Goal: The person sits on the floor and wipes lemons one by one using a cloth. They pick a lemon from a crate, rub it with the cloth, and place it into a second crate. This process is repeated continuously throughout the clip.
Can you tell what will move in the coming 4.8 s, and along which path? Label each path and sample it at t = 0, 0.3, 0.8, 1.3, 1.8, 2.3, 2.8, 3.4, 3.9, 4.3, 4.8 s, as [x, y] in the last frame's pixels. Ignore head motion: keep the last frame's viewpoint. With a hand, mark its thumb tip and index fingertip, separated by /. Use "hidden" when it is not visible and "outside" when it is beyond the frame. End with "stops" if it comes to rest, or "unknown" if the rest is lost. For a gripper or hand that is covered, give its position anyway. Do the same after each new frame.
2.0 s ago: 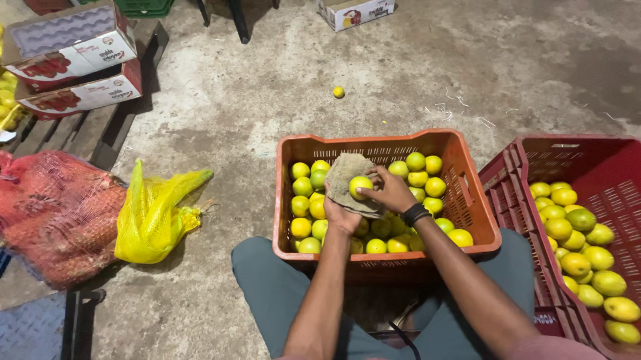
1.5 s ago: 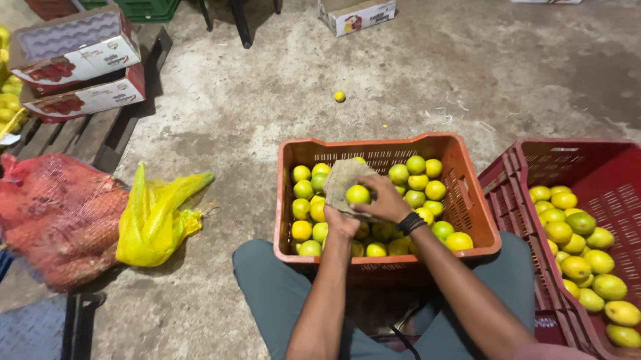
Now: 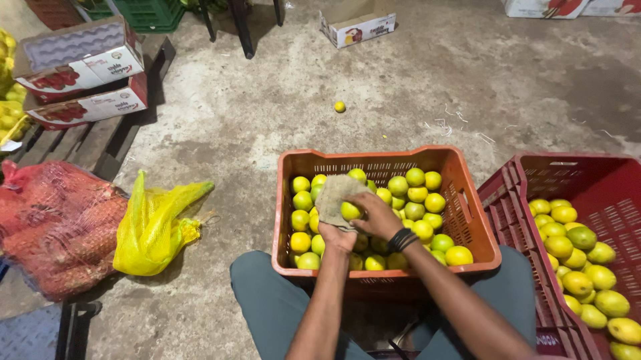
right hand: [350, 222]/[345, 197] [348, 220]/[351, 192] [351, 215]/[349, 189] [343, 220]/[342, 195] [348, 212]/[351, 188] [349, 218]/[350, 189] [348, 215]/[355, 188] [348, 218]/[351, 191] [349, 218]/[352, 193] [349, 215]/[353, 191] [352, 214]/[359, 189]

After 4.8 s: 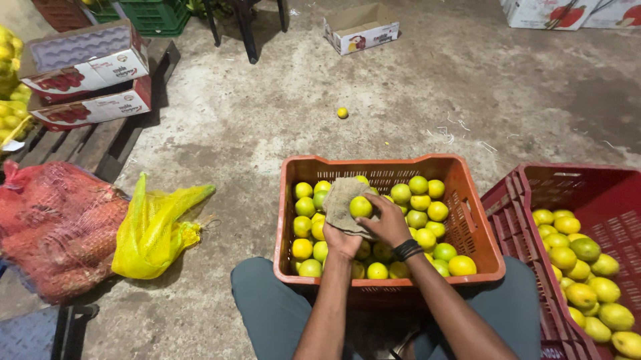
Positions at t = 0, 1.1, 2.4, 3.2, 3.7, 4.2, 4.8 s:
beige burlap cloth: [348, 204] [358, 207] stops
yellow-green lemon: [361, 207] [364, 219] [359, 214] [366, 219] [361, 218] [362, 218] [368, 211]
left hand: [330, 205]/[346, 190] [345, 205]/[360, 197] [343, 206]/[360, 197] [347, 207]/[363, 199] [343, 206]/[359, 198] [344, 207]/[360, 201] [349, 210]/[364, 201]
right hand: [358, 220]/[365, 195] [367, 231]/[357, 204] [358, 227]/[353, 200] [367, 231]/[359, 204] [362, 231]/[354, 205] [366, 234]/[356, 206] [371, 228]/[364, 201]

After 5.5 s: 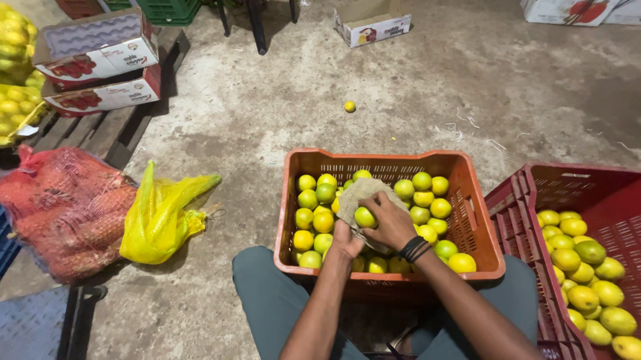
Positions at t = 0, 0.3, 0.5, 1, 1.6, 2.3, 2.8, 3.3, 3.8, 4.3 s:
beige burlap cloth: [364, 205] [365, 206] [364, 207] [366, 204] [363, 207] [364, 207] [362, 202] [353, 196] stops
yellow-green lemon: [366, 217] [368, 218] [366, 218] [369, 213] [370, 208] [369, 216] [365, 216] [364, 209] [360, 199] [361, 201]
left hand: [351, 201]/[366, 195] [353, 202]/[367, 197] [352, 203]/[367, 198] [352, 201]/[368, 195] [352, 201]/[368, 195] [350, 201]/[365, 194] [346, 198]/[360, 192] [338, 199]/[351, 187] stops
right hand: [364, 230]/[361, 202] [363, 230]/[361, 203] [365, 231]/[361, 205] [367, 227]/[368, 199] [369, 222]/[374, 196] [365, 229]/[364, 201] [369, 228]/[359, 199] [364, 226]/[359, 198] [360, 215]/[357, 191] [359, 217]/[361, 187]

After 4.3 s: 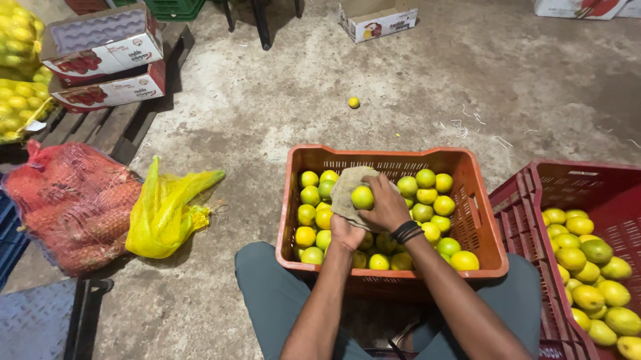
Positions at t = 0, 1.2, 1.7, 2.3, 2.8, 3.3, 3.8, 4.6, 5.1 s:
yellow-green lemon: [363, 198] [360, 210] [365, 208] [362, 201] [366, 198] [489, 191] outside stops
yellow-green lemon: [366, 172] [366, 172] [366, 172] [366, 172] [366, 172] [366, 172] [366, 172] [383, 177] [357, 217]
left hand: [342, 195]/[357, 184] [343, 196]/[355, 187] [345, 196]/[360, 187] [345, 198]/[358, 189] [346, 197]/[359, 188] [333, 201]/[347, 190] [322, 203]/[336, 188] [329, 199]/[346, 185] [341, 202]/[357, 195]
right hand: [360, 214]/[363, 183] [359, 217]/[357, 196] [364, 218]/[362, 194] [358, 213]/[360, 189] [364, 211]/[363, 187] [473, 194]/[501, 181] [387, 192]/[375, 172] [377, 193]/[378, 168] [355, 226]/[362, 207]

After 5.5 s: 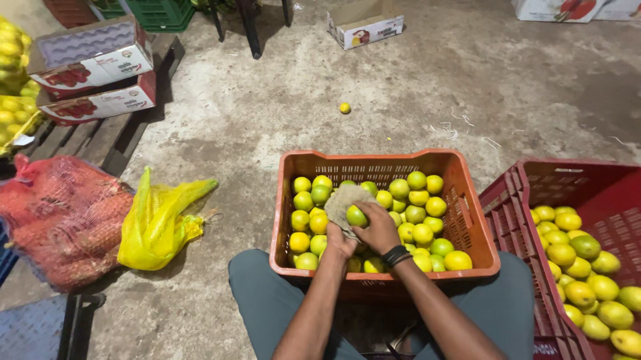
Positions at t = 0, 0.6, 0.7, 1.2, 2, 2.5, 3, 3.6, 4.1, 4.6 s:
right hand: [353, 229]/[356, 204] [359, 225]/[369, 207] [358, 226]/[364, 211] [350, 226]/[354, 202] [356, 230]/[359, 207] [354, 222]/[360, 195] [359, 228]/[363, 201] [359, 235]/[357, 205] stops

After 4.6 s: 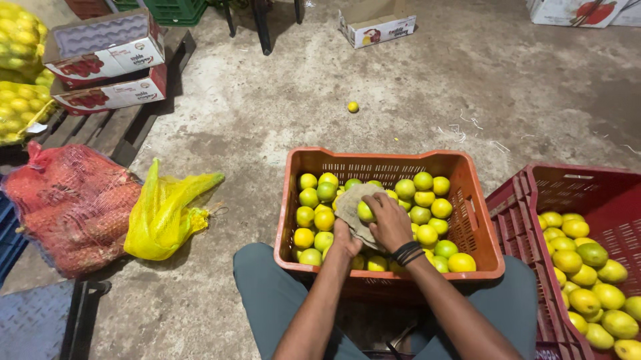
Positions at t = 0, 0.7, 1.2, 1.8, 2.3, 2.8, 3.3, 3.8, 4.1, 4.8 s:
yellow-green lemon: [367, 211] [365, 223] [365, 225] [367, 219] [367, 217] [368, 207] [369, 204] [367, 206] [369, 212] [368, 217]

